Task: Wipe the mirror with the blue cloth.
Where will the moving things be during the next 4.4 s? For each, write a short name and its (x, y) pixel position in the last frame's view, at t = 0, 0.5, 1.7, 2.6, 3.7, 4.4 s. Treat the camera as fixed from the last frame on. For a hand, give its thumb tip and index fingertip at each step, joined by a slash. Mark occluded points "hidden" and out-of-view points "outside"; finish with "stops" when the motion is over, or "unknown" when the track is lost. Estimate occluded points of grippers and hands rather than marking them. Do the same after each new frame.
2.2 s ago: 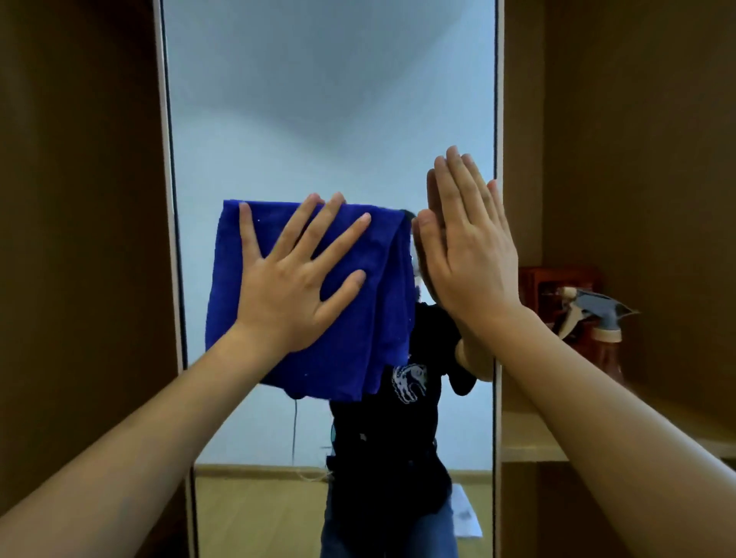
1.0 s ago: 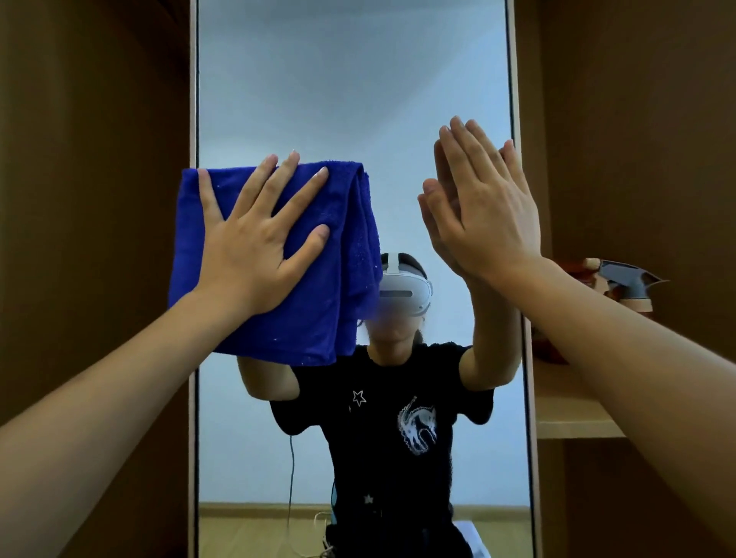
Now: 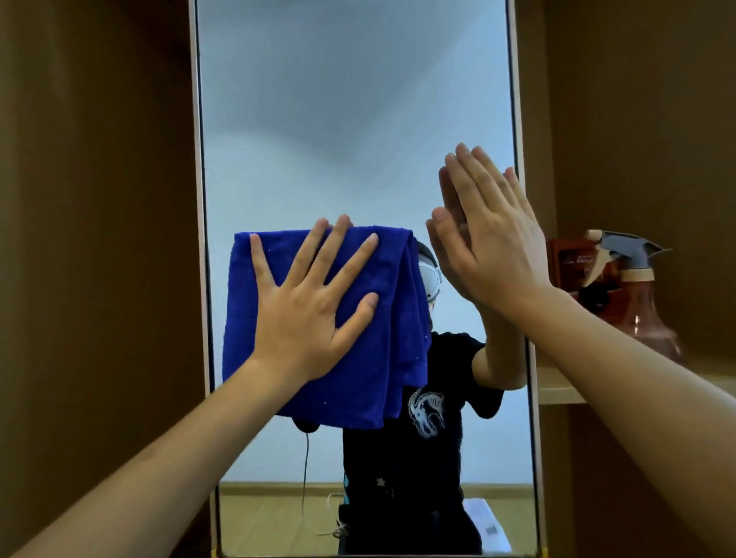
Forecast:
blue cloth: (327, 326) (327, 344) (400, 453) (413, 519) (329, 425) (476, 512)
left hand: (372, 291)/(369, 234) (371, 312)/(366, 255) (453, 434)/(457, 372) (471, 529)/(493, 466) (377, 397)/(374, 335) (535, 518)/(552, 454)
right hand: (440, 203)/(456, 150) (444, 255)/(461, 204) (454, 260)/(465, 212) (454, 267)/(467, 220) stops

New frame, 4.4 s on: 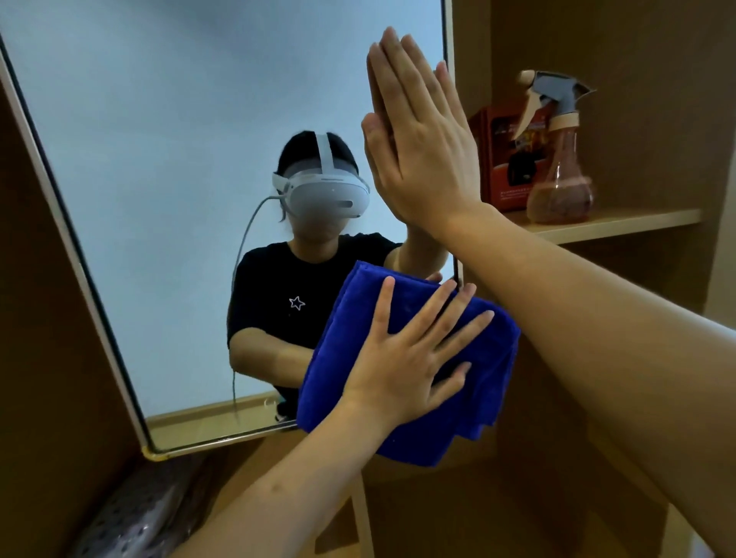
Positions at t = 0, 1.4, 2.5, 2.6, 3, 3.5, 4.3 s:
blue cloth: (408, 362) (304, 91) (367, 166) (366, 167) (369, 178) (367, 268) (335, 412)
left hand: (460, 358)/(476, 301) (374, 34)/outside (332, 120)/(336, 51) (331, 127)/(334, 56) (328, 151)/(321, 80) (312, 219)/(282, 180) (284, 330)/(284, 321)
right hand: (377, 107)/(390, 41) (435, 93)/(442, 13) (390, 106)/(416, 43) (377, 116)/(410, 45) (364, 133)/(390, 59) (363, 222)/(389, 142) (351, 365)/(389, 350)

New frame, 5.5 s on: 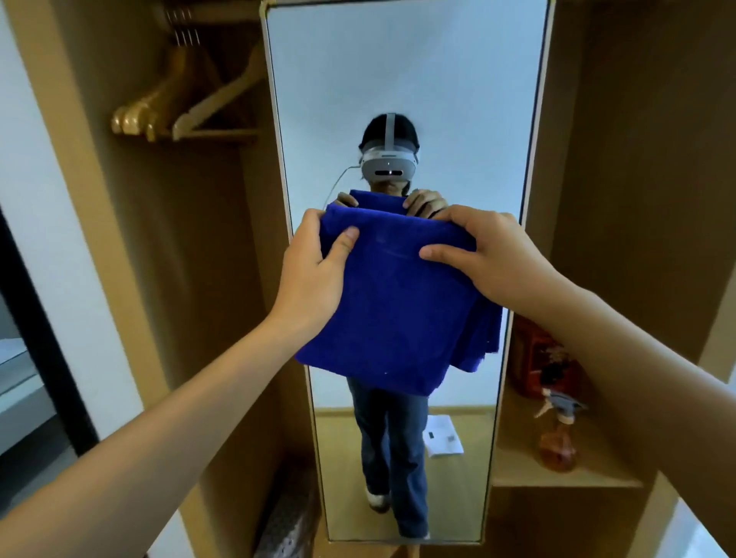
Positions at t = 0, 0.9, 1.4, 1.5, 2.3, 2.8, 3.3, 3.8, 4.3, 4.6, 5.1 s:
blue cloth: (397, 297) (368, 44) (353, 70) (353, 64) (403, 66) (453, 64) (489, 66) (457, 62) (409, 67) (346, 72) (309, 67)
left hand: (352, 223)/(350, 223) outside outside outside outside outside outside outside outside outside (245, 80)/(273, 66)
right hand: (421, 246)/(422, 233) outside outside outside (393, 1)/outside outside outside outside outside outside (312, 6)/outside

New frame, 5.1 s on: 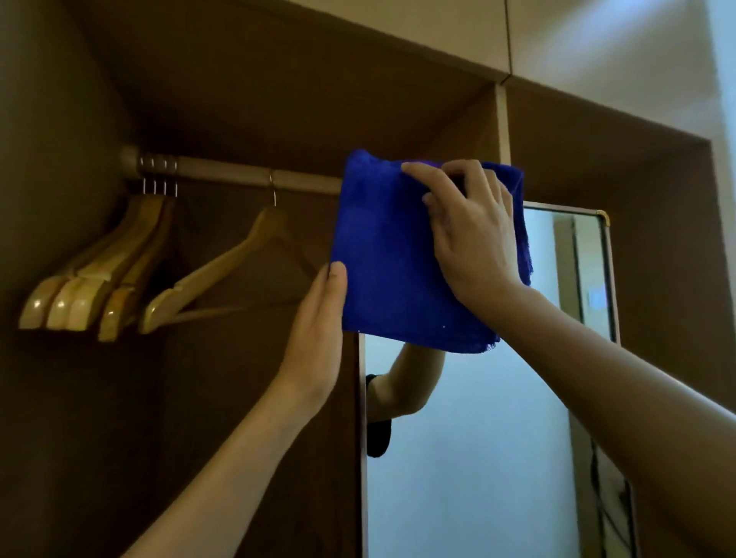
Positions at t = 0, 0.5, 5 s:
left hand: (341, 261)/(369, 245) (315, 279)/(368, 252) unknown
right hand: (433, 192)/(414, 165) (332, 228)/(412, 163) unknown

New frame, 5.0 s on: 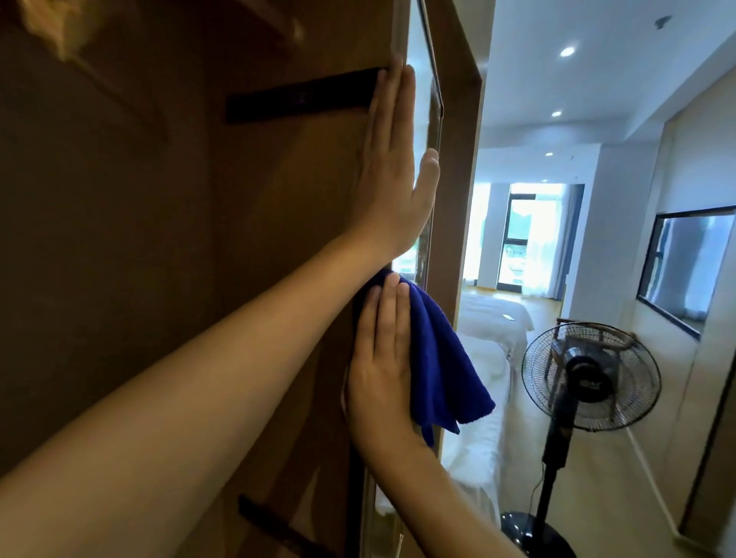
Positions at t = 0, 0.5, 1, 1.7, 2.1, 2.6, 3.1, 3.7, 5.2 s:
blue cloth: hidden hidden (398, 403) (398, 489) outside outside outside outside outside

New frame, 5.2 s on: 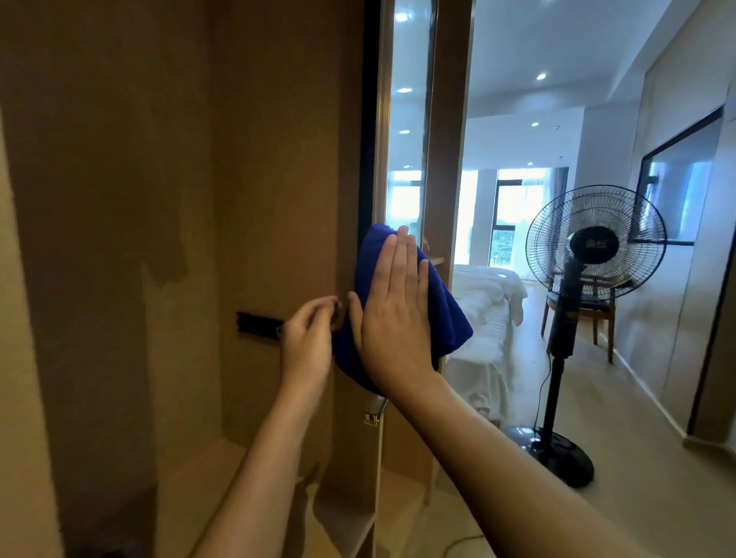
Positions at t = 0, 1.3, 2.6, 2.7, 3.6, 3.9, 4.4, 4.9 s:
blue cloth: (399, 311) (401, 347) (395, 348) (391, 338) (381, 397) (388, 452) (408, 483) (499, 425)
left hand: (326, 301)/(342, 292) (336, 356)/(317, 320) (389, 347)/(368, 305) (386, 335)/(370, 288) (372, 392)/(367, 349) (379, 445)/(358, 394) (396, 463)/(353, 483) (462, 411)/(442, 437)
right hand: (354, 290)/(392, 235) (359, 291)/(359, 245) (358, 239)/(352, 200) (362, 227)/(353, 190) (396, 381)/(392, 376) (412, 411)/(400, 403) (421, 425)/(409, 432) (505, 355)/(490, 372)

